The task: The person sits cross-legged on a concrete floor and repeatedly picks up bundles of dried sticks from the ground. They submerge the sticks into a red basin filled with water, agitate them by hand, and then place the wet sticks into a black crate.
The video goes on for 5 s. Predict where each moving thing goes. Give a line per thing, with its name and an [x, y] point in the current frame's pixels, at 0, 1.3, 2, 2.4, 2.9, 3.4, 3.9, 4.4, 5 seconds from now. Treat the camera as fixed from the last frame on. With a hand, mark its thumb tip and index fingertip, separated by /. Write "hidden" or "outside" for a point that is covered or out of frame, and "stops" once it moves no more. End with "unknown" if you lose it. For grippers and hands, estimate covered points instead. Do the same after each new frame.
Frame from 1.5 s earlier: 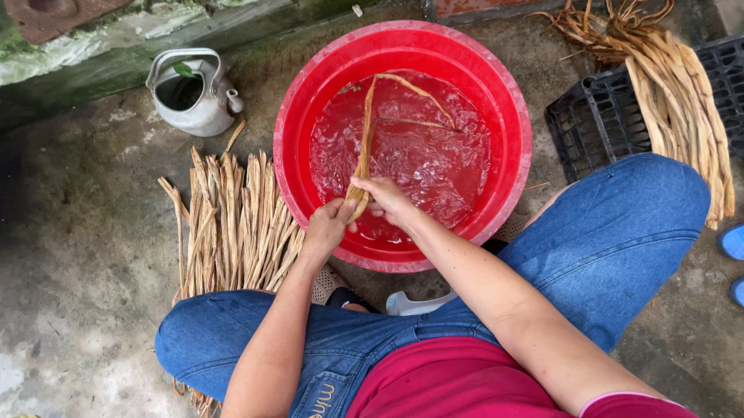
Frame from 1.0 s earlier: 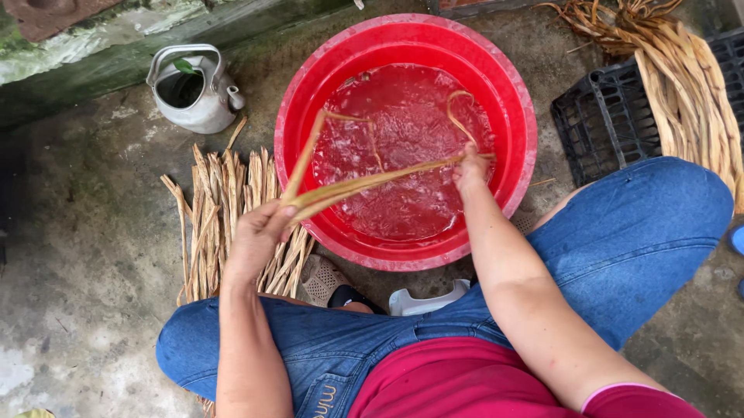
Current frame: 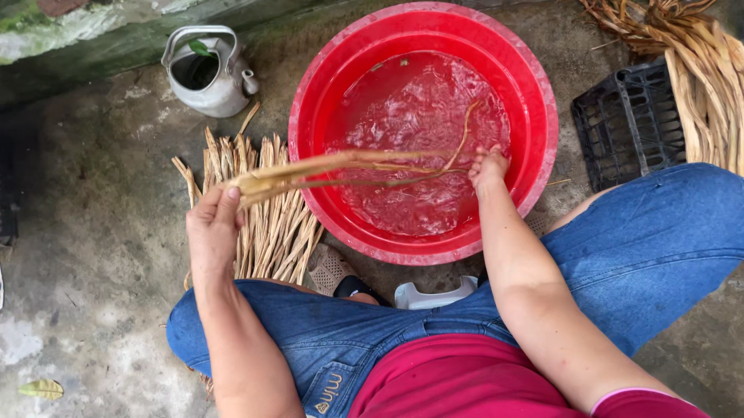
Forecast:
bundle of dried stalks: [337, 166] [277, 173] [350, 201] [398, 177] [348, 165] [392, 170] [371, 168] [369, 166] [378, 172]
left hand: [237, 190]/[247, 184] [150, 207]/[169, 202] [330, 206]/[335, 204] [323, 187]/[312, 169] [358, 162]/[366, 163] [398, 185]/[402, 203] [372, 186]/[373, 188] [369, 178]/[368, 173] [379, 181]/[380, 181]
right hand: [499, 136]/[477, 146] [474, 137]/[475, 146] [352, 220]/[337, 195] [425, 193]/[427, 195] [362, 211]/[365, 202] [407, 148]/[397, 159] [463, 114]/[445, 130] [388, 145]/[404, 131] [385, 153]/[383, 165]

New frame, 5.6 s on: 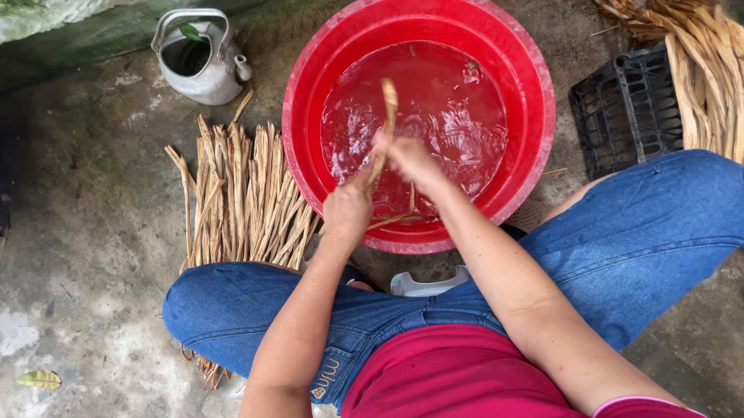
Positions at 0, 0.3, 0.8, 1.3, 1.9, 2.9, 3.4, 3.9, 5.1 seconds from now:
bundle of dried stalks: [377, 163] [402, 175] [351, 173] [411, 185] [371, 160] [395, 154] [382, 142] [423, 134] [428, 173]
left hand: [371, 179]/[371, 164] [393, 189]/[387, 186] [347, 164]/[352, 175] [403, 195]/[398, 195] [365, 161]/[370, 169] [393, 172]/[402, 167] [366, 154]/[357, 126] [396, 192]/[395, 179] [405, 203]/[407, 210]
right hand: [381, 140]/[379, 157] [416, 125]/[409, 142] [409, 125]/[394, 155] [409, 136]/[408, 129] [374, 140]/[362, 164] [407, 113]/[399, 93] [408, 142]/[402, 133] [429, 184]/[427, 182] [451, 124]/[441, 128]

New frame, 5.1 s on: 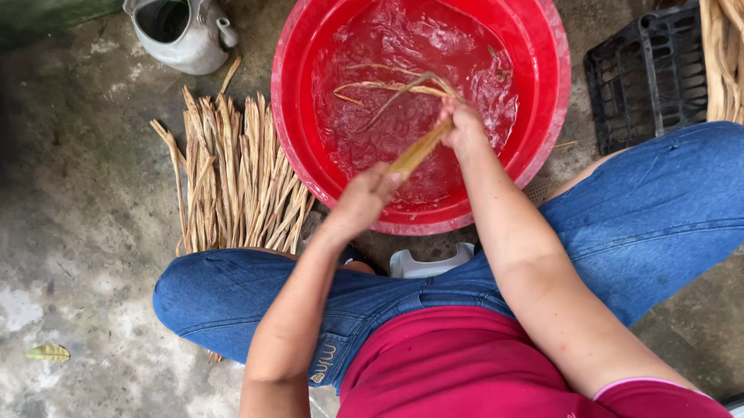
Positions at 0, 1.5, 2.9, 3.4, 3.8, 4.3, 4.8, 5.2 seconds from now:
bundle of dried stalks: [428, 142] [369, 100] hidden outside hidden hidden hidden hidden
bundle of dried stalks: hidden hidden hidden hidden hidden hidden [288, 194] [259, 171]
left hand: [402, 175]/[406, 181] [381, 163]/[373, 150] [298, 85]/[305, 82] [287, 105]/[294, 102] [195, 98]/[197, 88] [267, 203]/[260, 206] [313, 204]/[290, 201] [272, 185]/[273, 193]
right hand: [454, 87]/[443, 92] [360, 138]/[358, 134] outside outside unknown

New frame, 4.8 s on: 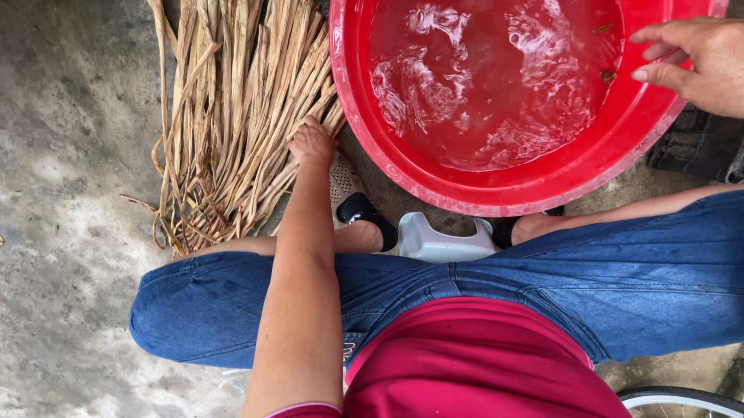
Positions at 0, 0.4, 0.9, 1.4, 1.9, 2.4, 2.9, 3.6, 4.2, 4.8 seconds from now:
bundle of dried stalks: [305, 116] [280, 80] outside outside [448, 26] [452, 37] [463, 7] [473, 110] [461, 32] [463, 19]
left hand: [331, 134]/[305, 124] [292, 102]/[289, 111] [320, 18]/outside [451, 21]/outside [422, 100]/[427, 53] [422, 115]/[415, 88] [440, 48]/[439, 86] [427, 140]/[428, 144] [442, 109]/[429, 118] [360, 47]/[373, 57]
right hand: [644, 75]/[643, 39] [624, 68]/[627, 29] [514, 46]/outside [502, 39]/[512, 25] [456, 96]/[468, 94] [447, 114]/[444, 113] [435, 51]/[420, 74] [555, 59]/[544, 47] [431, 58]/[428, 55] [596, 21]/[547, 45]

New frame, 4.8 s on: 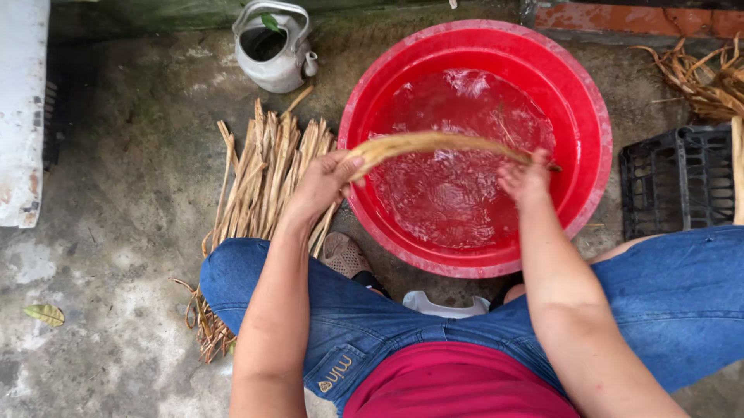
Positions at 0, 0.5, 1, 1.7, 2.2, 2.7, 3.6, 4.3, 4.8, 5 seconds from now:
bundle of dried stalks: [432, 142] [480, 164] [402, 128] [440, 171] [432, 156] [379, 140] [389, 163] [416, 163] [384, 162] [404, 168]
left hand: [364, 162]/[374, 168] [443, 226]/[443, 225] [359, 168]/[362, 166] [416, 199]/[419, 203] [420, 189]/[424, 187] [316, 158]/[321, 159] [327, 155]/[331, 166] [414, 197]/[410, 206] [321, 167]/[329, 178] [384, 188]/[380, 194]
right hand: [548, 139]/[518, 158] [461, 166]/[458, 166] [480, 152]/[480, 157] [469, 148]/[462, 160] [429, 153]/[421, 164] [534, 147]/[513, 152] [527, 158]/[511, 166] [426, 153]/[417, 167] [526, 164]/[517, 162] [444, 149]/[423, 166]

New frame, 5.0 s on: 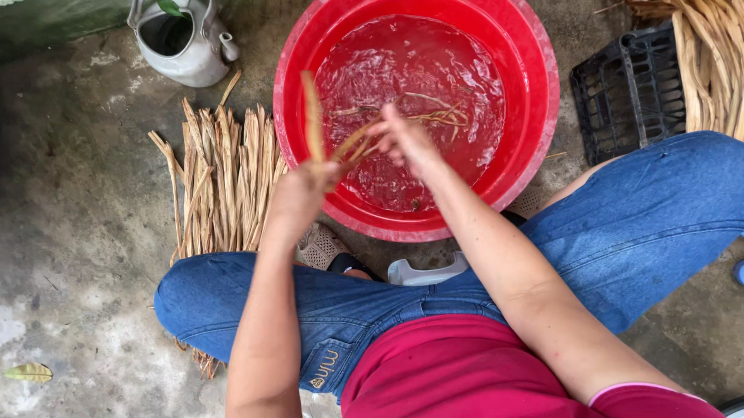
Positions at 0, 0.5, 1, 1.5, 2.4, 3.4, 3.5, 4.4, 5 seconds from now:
bundle of dried stalks: [349, 142] [371, 164] [336, 143] [414, 131] [393, 117] [392, 139] [394, 138] [378, 125] [365, 123]
left hand: [332, 167]/[331, 174] [313, 198]/[324, 201] [333, 179]/[333, 185] [305, 157]/[291, 140] [388, 139]/[394, 144] [399, 159]/[403, 155] [398, 158]/[401, 157] [373, 139]/[385, 149] [365, 136]/[371, 128]
right hand: [389, 111]/[371, 133] [453, 116]/[443, 127] [356, 174]/[354, 92] [412, 157]/[411, 159] [378, 121]/[373, 129] [427, 81]/[408, 106] [439, 72]/[408, 94] [373, 114]/[373, 122] [393, 107]/[387, 115]

